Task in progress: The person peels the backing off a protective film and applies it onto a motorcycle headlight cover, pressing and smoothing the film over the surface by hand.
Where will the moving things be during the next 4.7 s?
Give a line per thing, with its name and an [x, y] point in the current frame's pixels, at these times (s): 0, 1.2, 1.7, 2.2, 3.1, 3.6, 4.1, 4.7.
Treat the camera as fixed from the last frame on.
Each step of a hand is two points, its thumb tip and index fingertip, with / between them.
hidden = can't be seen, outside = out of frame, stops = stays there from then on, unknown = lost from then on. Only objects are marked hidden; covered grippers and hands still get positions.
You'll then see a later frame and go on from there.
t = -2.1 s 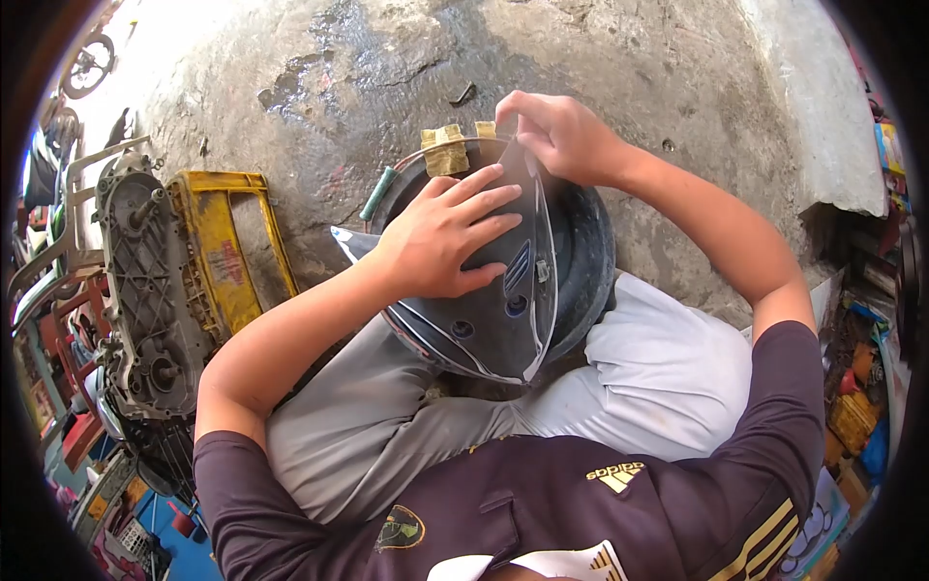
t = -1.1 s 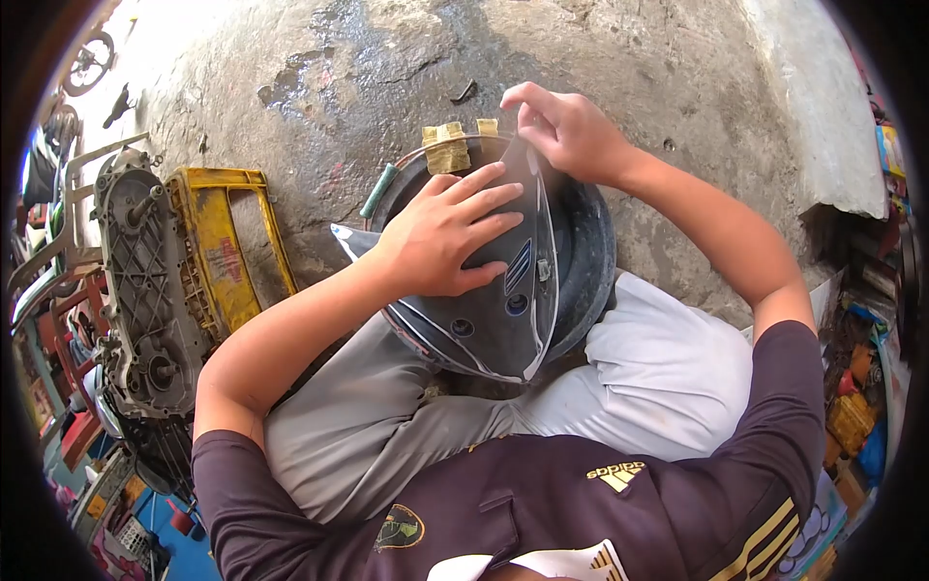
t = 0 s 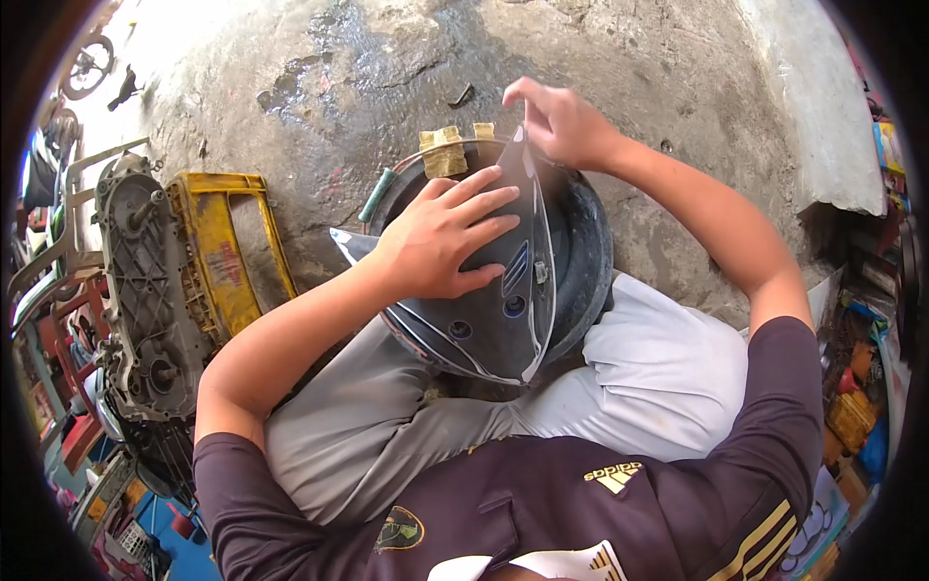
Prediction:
small thin greyish piece of film: [524, 115] [517, 124] [513, 132] [520, 119] [509, 139] [522, 124] [517, 138] [512, 148]
right hand: [531, 123]/[510, 105] [525, 128]/[505, 111] [521, 136]/[505, 122] [527, 126]/[509, 108] [520, 136]/[506, 131] [530, 117]/[520, 113] [527, 128]/[517, 124] [522, 141]/[513, 137]

